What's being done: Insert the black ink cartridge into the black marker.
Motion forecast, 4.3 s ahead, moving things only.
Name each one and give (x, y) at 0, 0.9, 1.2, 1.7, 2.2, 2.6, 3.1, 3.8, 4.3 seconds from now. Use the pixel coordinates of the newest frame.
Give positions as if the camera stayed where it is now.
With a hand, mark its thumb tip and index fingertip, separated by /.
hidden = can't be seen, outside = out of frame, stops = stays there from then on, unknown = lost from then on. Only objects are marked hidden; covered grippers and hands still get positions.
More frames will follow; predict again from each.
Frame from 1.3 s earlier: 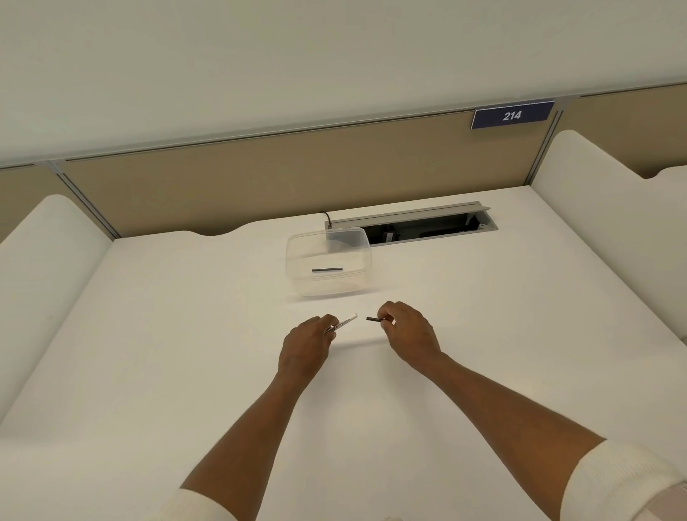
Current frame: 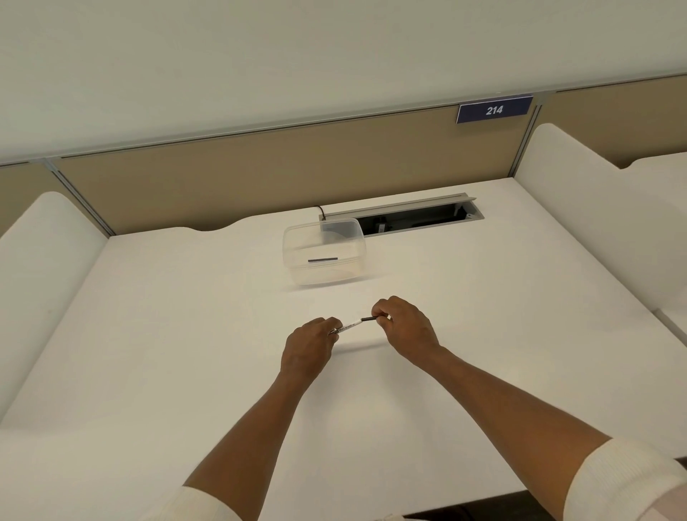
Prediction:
right hand: (384, 318)/(377, 319) (377, 325)/(371, 323) (371, 323)/(365, 326) (370, 322)/(367, 327) (371, 330)/(368, 337) (365, 325)/(365, 339) (359, 319)/(369, 327) (357, 312)/(369, 325) (360, 310)/(372, 326)

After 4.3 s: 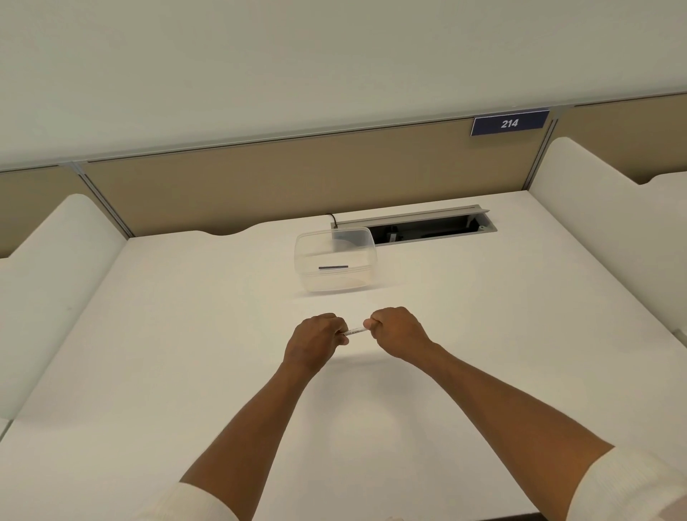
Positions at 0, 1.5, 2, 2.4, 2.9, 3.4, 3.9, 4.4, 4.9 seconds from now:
left hand: (343, 336)/(341, 334) (338, 326)/(343, 328) (341, 332)/(338, 330) (346, 334)/(344, 334) (349, 333)/(347, 332) (348, 329)/(346, 329) (346, 327)/(343, 328) (347, 325)/(345, 324) (354, 324)/(354, 318)
right hand: (369, 319)/(381, 335) (375, 318)/(380, 329) (373, 324)/(377, 333) (377, 317)/(386, 346) (385, 320)/(381, 331) (384, 327)/(382, 336) (376, 325)/(379, 332) (376, 315)/(384, 334) (376, 327)/(372, 338)

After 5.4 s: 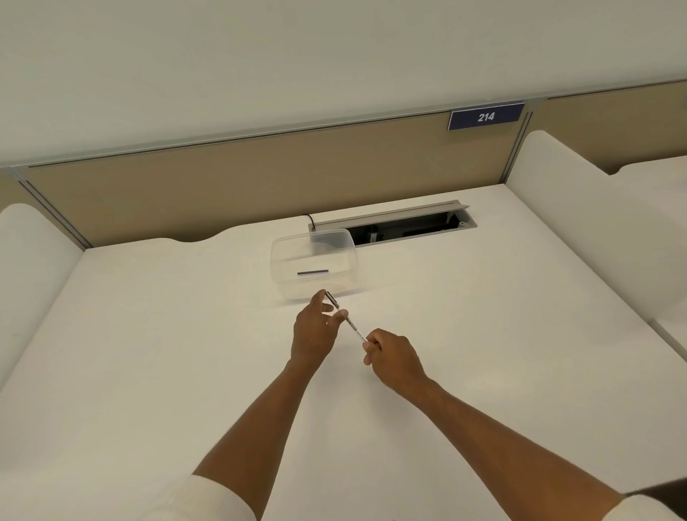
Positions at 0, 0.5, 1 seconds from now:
white marker with black cap: (349, 321) (363, 335) (364, 347)
left hand: (345, 310)/(327, 293) (362, 321)/(353, 304) (362, 334)/(360, 324)
right hand: (369, 345)/(371, 355) (370, 364)/(374, 357) (365, 375)/(372, 366)

